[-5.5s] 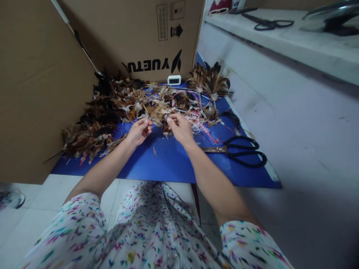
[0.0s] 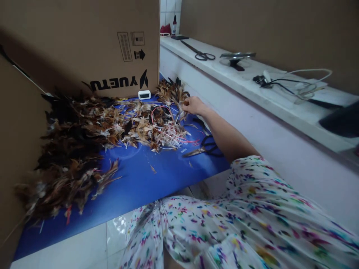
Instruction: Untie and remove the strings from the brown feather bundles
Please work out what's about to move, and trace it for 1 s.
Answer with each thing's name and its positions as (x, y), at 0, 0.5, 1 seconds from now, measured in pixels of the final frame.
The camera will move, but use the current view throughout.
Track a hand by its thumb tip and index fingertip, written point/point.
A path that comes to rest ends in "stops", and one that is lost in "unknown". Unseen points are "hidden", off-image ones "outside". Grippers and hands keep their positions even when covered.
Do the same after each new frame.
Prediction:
tan and brown feather bundle: (182, 112) (153, 124) hidden
right hand: (184, 107)/(184, 109) (156, 122)/(156, 122) (177, 123)/(170, 123)

